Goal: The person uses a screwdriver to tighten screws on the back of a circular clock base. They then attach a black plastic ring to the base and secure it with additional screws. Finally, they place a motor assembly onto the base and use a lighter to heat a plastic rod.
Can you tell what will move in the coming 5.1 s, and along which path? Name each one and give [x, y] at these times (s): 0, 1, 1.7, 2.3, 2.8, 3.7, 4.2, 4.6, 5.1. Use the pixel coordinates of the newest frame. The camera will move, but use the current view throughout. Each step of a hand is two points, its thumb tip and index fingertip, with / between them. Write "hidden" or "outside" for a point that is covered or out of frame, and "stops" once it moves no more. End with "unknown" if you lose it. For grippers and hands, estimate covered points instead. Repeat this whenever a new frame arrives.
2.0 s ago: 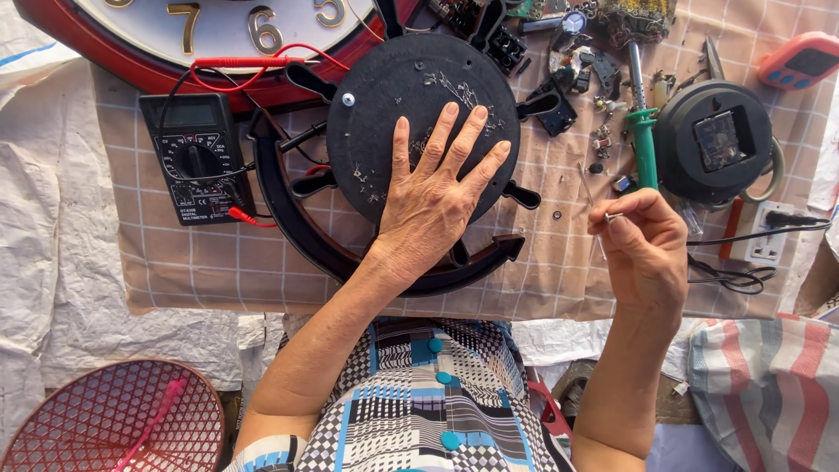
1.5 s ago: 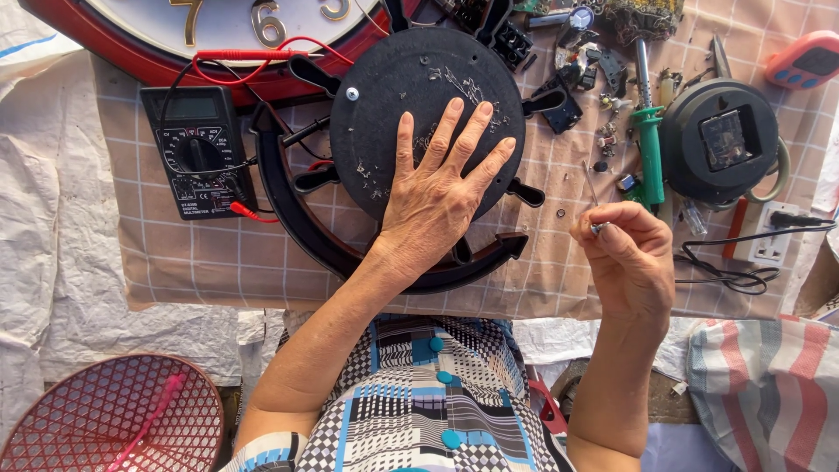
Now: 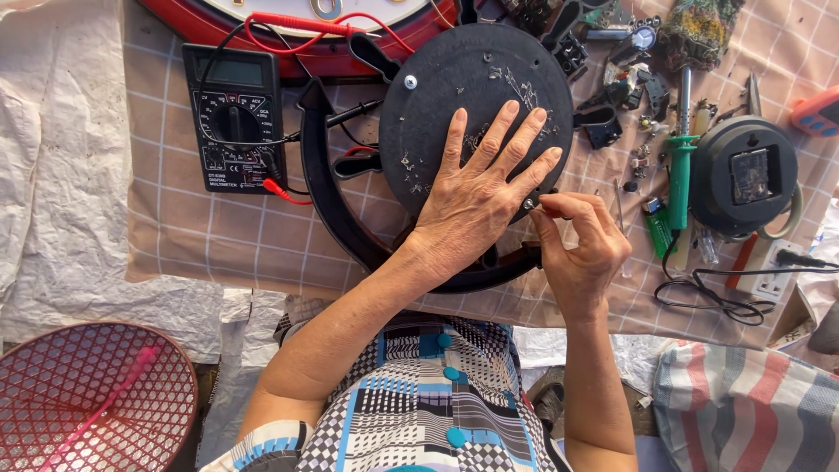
small silver screw: [531, 203] [556, 209] hidden hidden [600, 266] [564, 194] [566, 195] [569, 191] [561, 193]
left hand: [512, 185]/[554, 149] [507, 183]/[554, 149] [511, 184]/[555, 148] [511, 184]/[556, 151] [515, 186]/[557, 150] [537, 223]/[558, 153] [540, 220]/[560, 152] stops
right hand: [535, 211]/[546, 198] [558, 218]/[566, 211] [542, 220]/[548, 216] [550, 224]/[549, 222] [604, 269]/[602, 257] [593, 197]/[592, 191] [589, 197]/[595, 187] [572, 200]/[576, 191] [567, 197]/[571, 192]

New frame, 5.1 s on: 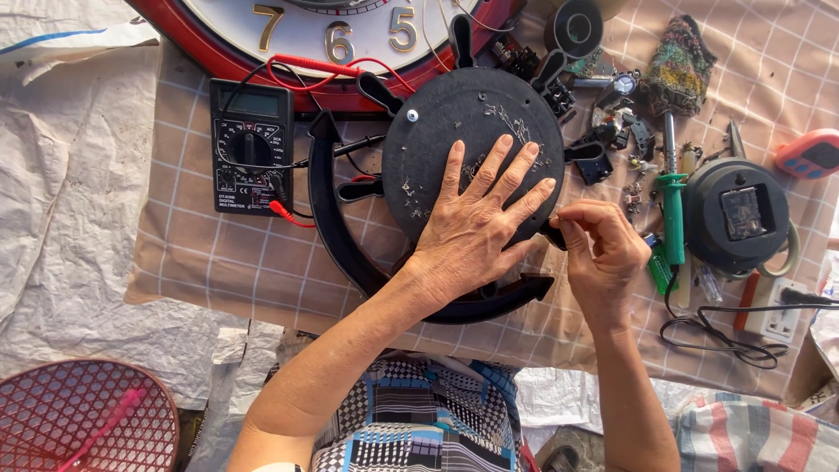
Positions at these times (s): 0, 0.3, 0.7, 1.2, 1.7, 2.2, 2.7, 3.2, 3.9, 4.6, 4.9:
small silver screw: [553, 219] [562, 226] [559, 224] [539, 222] stops
small screwdriver with red and clear handle: [633, 292] [633, 292] [633, 292] [633, 292] [633, 292] [633, 292] [633, 292] [629, 281] [616, 248] [601, 246] [594, 244]
right hand: [559, 223]/[562, 217] [566, 236]/[578, 216] [562, 231]/[568, 223] [544, 228]/[548, 216] [542, 224]/[541, 213] [538, 228]/[538, 220] [616, 230]/[627, 207] [620, 300]/[639, 291] [635, 245]/[636, 238] [626, 243]/[628, 236] [623, 236]/[622, 237]

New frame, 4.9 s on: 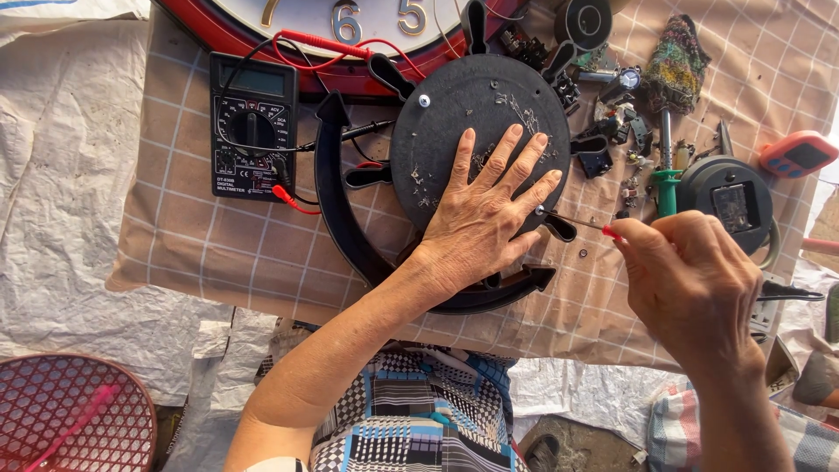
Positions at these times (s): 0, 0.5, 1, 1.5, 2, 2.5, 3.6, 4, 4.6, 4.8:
small screwdriver with red and clear handle: [607, 231] [601, 221] [586, 223] [564, 220] [586, 223] [611, 216] [608, 217] [613, 234] [594, 230] [594, 230]
left hand: [538, 235]/[555, 172] [535, 237]/[554, 173] [531, 238]/[549, 176] [537, 236]/[549, 174] [534, 235]/[549, 172] [532, 235]/[549, 172] [537, 241]/[559, 180] [490, 270]/[520, 201] [325, 257]/[288, 213] [333, 260]/[294, 206]
right hand: [624, 226]/[623, 228] [607, 207]/[628, 219] [604, 214]/[635, 248] [591, 192]/[620, 229] [616, 215]/[609, 209] [588, 234]/[639, 196] [625, 226]/[635, 241] [624, 262]/[630, 256] [752, 276]/[750, 277] [658, 277]/[662, 261]

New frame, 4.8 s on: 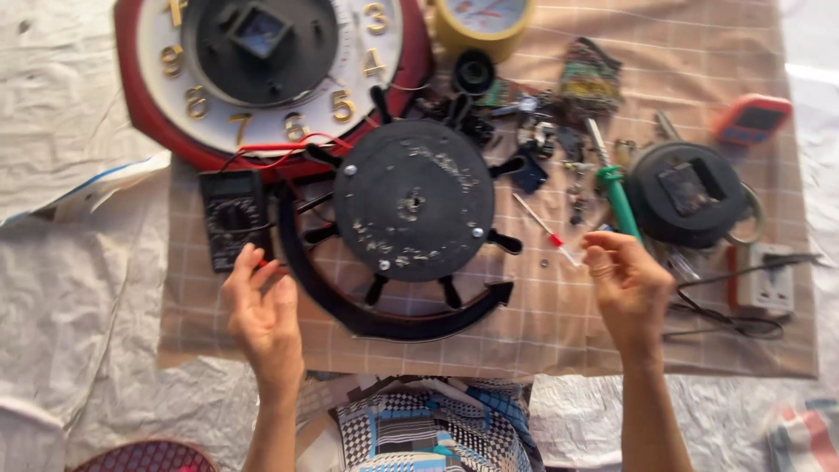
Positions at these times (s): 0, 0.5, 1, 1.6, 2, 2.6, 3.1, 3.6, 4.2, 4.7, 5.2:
black ship-wheel and anchor clock base: [414, 203] [414, 204] [426, 210] [432, 219] stops
round black clock motor housing: [684, 191] [684, 191] [684, 191] [684, 191] [665, 192] [655, 190] [657, 190] [679, 192] [664, 196] [644, 210] [585, 210]
left hand: [288, 286]/[254, 251] [305, 260]/[263, 220] [330, 275]/[292, 235] [322, 293]/[277, 249] [319, 298]/[282, 255] [320, 298]/[295, 258] [319, 298]/[299, 262] [316, 295]/[296, 258] [313, 301]/[293, 265] [317, 304]/[294, 268] [327, 303]/[307, 269]
right hand: [593, 254]/[592, 237] [498, 253]/[496, 231] [508, 249]/[507, 229] [679, 223]/[719, 189] [647, 225]/[717, 147] [629, 225]/[688, 135] [633, 218]/[687, 135] [667, 225]/[722, 132] [690, 238]/[665, 136] [624, 245]/[674, 153] [568, 251]/[604, 159]

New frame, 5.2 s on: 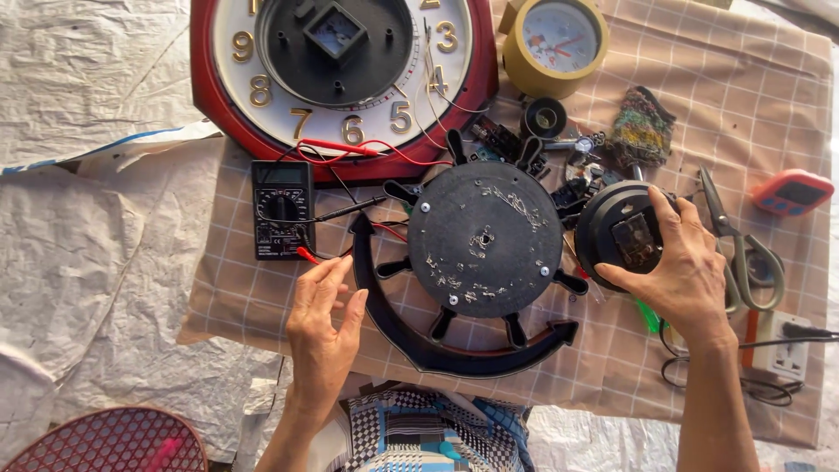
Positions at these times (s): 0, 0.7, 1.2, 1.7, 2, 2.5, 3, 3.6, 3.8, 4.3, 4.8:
round black clock motor housing: [625, 236] [604, 260] [537, 252] [504, 231] [482, 229] [482, 224] stops
left hand: [366, 294]/[352, 258] [397, 279]/[386, 244] [372, 277]/[359, 244] [354, 275]/[337, 244] [352, 273]/[335, 242] [361, 274]/[345, 243] [471, 283]/[474, 234] [468, 268]/[474, 232] [474, 268]/[476, 230] [472, 257]/[476, 227] [475, 256]/[479, 225]
right hand: [603, 274]/[655, 190] [585, 307]/[629, 209] [530, 307]/[546, 203] [505, 283]/[501, 182] [486, 281]/[475, 184] [485, 275]/[476, 184] [485, 273]/[482, 176] [481, 276]/[492, 175] [528, 240]/[556, 178] [484, 249]/[496, 218] [483, 247]/[497, 216]

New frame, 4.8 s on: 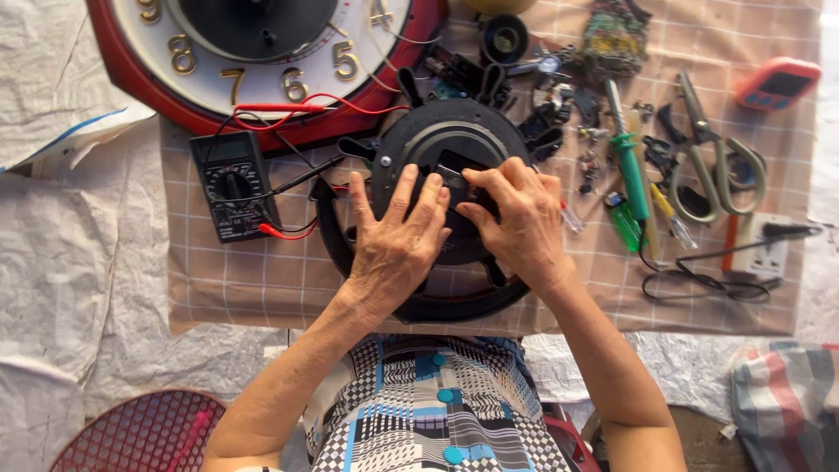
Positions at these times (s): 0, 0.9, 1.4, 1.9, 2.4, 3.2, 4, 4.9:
pale hot glue stick: [646, 197] [646, 197] [646, 197] [659, 193] [712, 177] [384, 256] [389, 289] [370, 294]
green lighter: [624, 223] [624, 223] [624, 223] [624, 223] [624, 223] [633, 221] [560, 298] [511, 296]
left hand: [448, 221]/[447, 186] [444, 233]/[446, 195] [412, 241]/[413, 209] [394, 249]/[396, 221] [403, 257]/[400, 229] [400, 255]/[423, 257] [417, 296]/[431, 289] [412, 293]/[413, 282]
right hand: [456, 208]/[468, 172] [683, 250]/[694, 236] [705, 268]/[712, 260] [681, 252]/[693, 236] [693, 245]/[695, 238] [629, 236]/[643, 211] [512, 305]/[512, 289] [553, 285]/[491, 313]

